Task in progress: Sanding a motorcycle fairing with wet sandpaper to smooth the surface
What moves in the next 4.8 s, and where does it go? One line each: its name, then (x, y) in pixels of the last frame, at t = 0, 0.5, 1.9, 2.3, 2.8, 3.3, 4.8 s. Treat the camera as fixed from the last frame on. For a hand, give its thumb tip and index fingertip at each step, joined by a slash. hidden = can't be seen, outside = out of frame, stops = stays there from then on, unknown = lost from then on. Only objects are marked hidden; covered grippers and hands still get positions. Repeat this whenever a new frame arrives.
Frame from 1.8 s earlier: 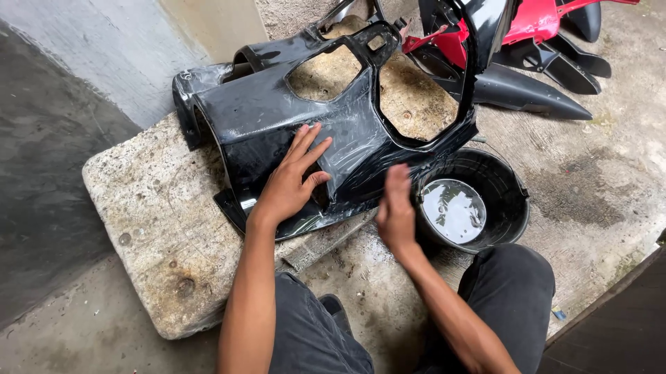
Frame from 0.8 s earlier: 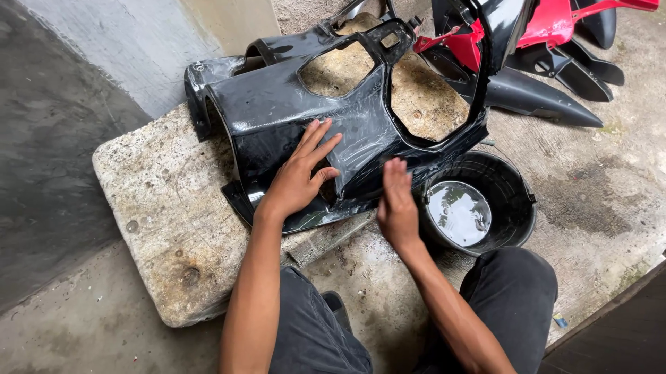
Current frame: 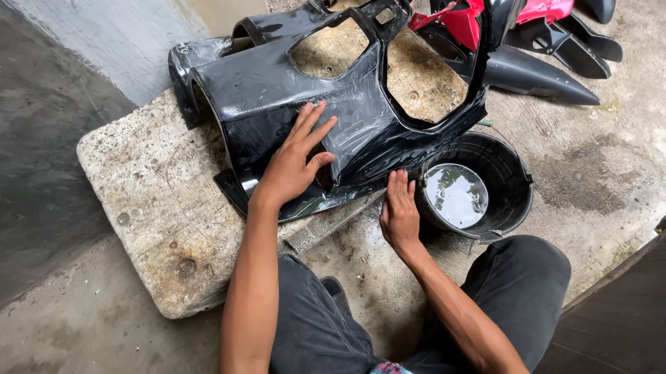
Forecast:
small piece of sandpaper: (399, 178) (376, 190) (352, 199) (385, 187) (388, 185) (375, 190) (355, 198)
right hand: (389, 196)/(391, 172) (371, 209)/(367, 187) (345, 220)/(341, 197) (376, 202)/(381, 180) (380, 200)/(384, 178) (367, 206)/(368, 184) (347, 219)/(347, 196)

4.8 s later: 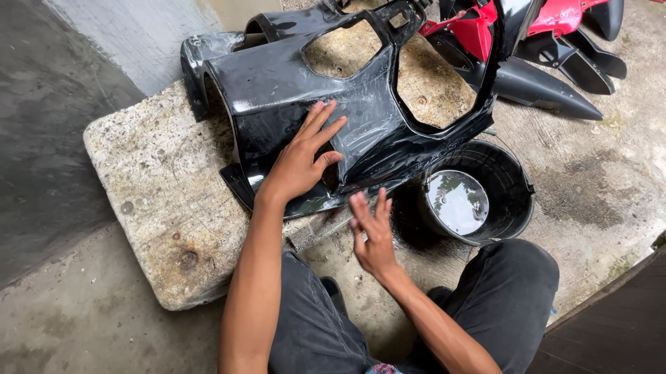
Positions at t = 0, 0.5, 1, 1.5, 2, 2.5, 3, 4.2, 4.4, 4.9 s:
small piece of sandpaper: (359, 199) (378, 193) (386, 188) (391, 187) (379, 193) (360, 199) (352, 199) (337, 206) (378, 191) (358, 199)
right hand: (350, 219)/(351, 196) (368, 207)/(371, 185) (380, 201)/(383, 181) (386, 201)/(389, 181) (374, 205)/(372, 187) (354, 215)/(351, 195) (344, 218)/(346, 195) (335, 225)/(331, 203) (379, 206)/(372, 186) (355, 215)/(349, 195)

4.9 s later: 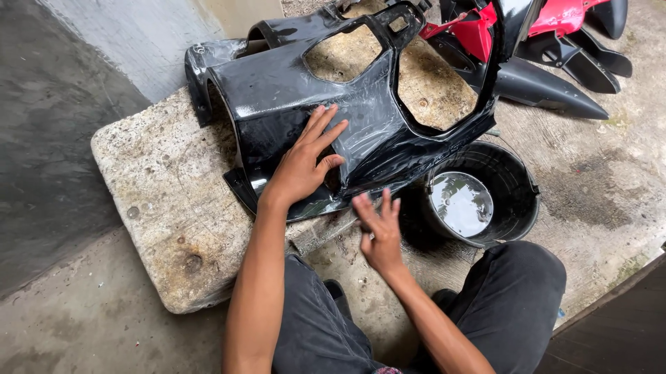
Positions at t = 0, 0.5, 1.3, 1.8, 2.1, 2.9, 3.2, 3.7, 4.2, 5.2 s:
small piece of sandpaper: (361, 202) (346, 207) (387, 194) (356, 202) (391, 191) (347, 204) (389, 190) (379, 193) (358, 202) (355, 202)
right hand: (358, 217)/(352, 197) (344, 228)/(342, 204) (378, 208)/(380, 187) (350, 221)/(350, 200) (380, 204)/(386, 182) (342, 224)/(341, 201) (383, 204)/(386, 185) (373, 207)/(373, 188) (354, 217)/(349, 199) (347, 218)/(346, 198)

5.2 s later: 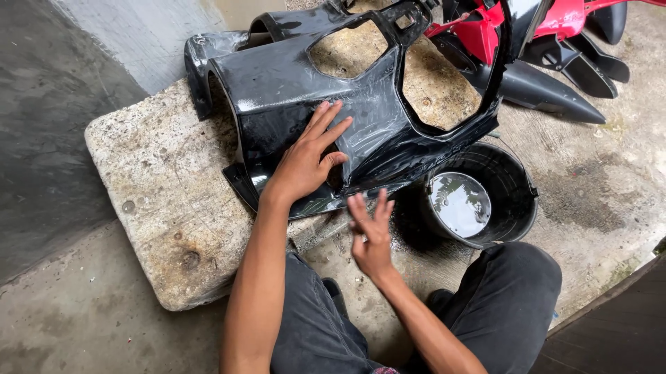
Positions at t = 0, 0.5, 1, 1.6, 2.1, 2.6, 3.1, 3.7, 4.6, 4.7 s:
small piece of sandpaper: (356, 202) (383, 194) (395, 188) (396, 188) (392, 190) (354, 201) (339, 206) (347, 203) (401, 186) (391, 190)
right hand: (348, 218)/(347, 197) (375, 206)/(377, 185) (390, 201)/(391, 182) (390, 203)/(392, 183) (391, 206)/(388, 184) (352, 212)/(345, 196) (338, 223)/(333, 202) (344, 221)/(342, 200) (401, 198)/(399, 180) (388, 203)/(386, 185)

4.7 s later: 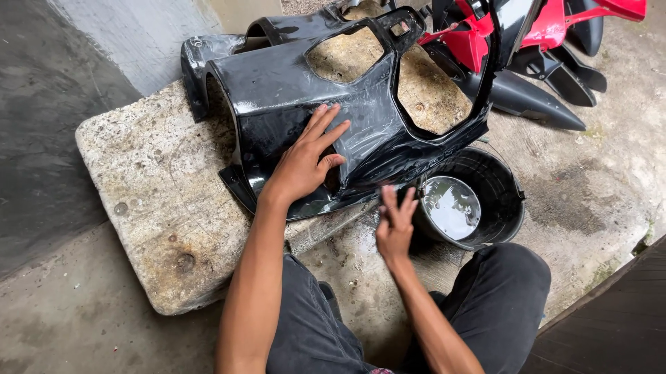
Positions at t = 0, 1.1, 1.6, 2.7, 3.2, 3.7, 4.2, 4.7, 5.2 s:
small piece of sandpaper: (387, 193) (391, 191) (338, 206) (418, 183) (428, 172) (427, 172) hidden hidden hidden
left hand: (345, 158)/(350, 123) (344, 157)/(349, 122) (344, 157)/(350, 122) (256, 110)/(252, 111) (263, 95)/(263, 121) (258, 104)/(263, 130) (275, 123)/(256, 103) (391, 225)/(393, 207) (253, 167)/(263, 149)
right hand: (384, 206)/(382, 188) (388, 204)/(390, 185) (333, 222)/(332, 201) (416, 184)/(422, 175) (423, 166)/(428, 164) (423, 167)/(428, 164) (451, 213)/(459, 211) (438, 223)/(448, 222) (482, 165)/(486, 169)

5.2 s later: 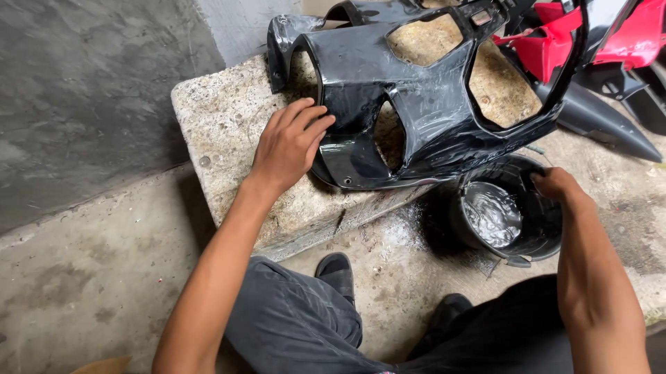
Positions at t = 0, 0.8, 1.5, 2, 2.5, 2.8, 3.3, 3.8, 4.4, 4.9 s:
small piece of sandpaper: hidden (368, 175) (362, 170) (355, 141) (357, 139) (367, 171) (361, 153) (365, 151) (369, 161) (364, 160)
left hand: (318, 133)/(331, 118) (328, 121)/(338, 95) (323, 149)/(334, 94) (321, 150)/(337, 87) (330, 157)/(342, 88) (334, 154)/(340, 87) (339, 142)/(341, 87) (342, 147)/(342, 88) (341, 140)/(342, 87) (312, 126)/(338, 82)
right hand: (535, 178)/(539, 183) (377, 194)/(362, 171) (361, 193)/(356, 170) (335, 173)/(350, 142) (342, 163)/(353, 138) (357, 205)/(365, 173) (340, 187)/(357, 154) (340, 183)/(365, 153) (354, 192)/(366, 161) (353, 189)/(359, 158)

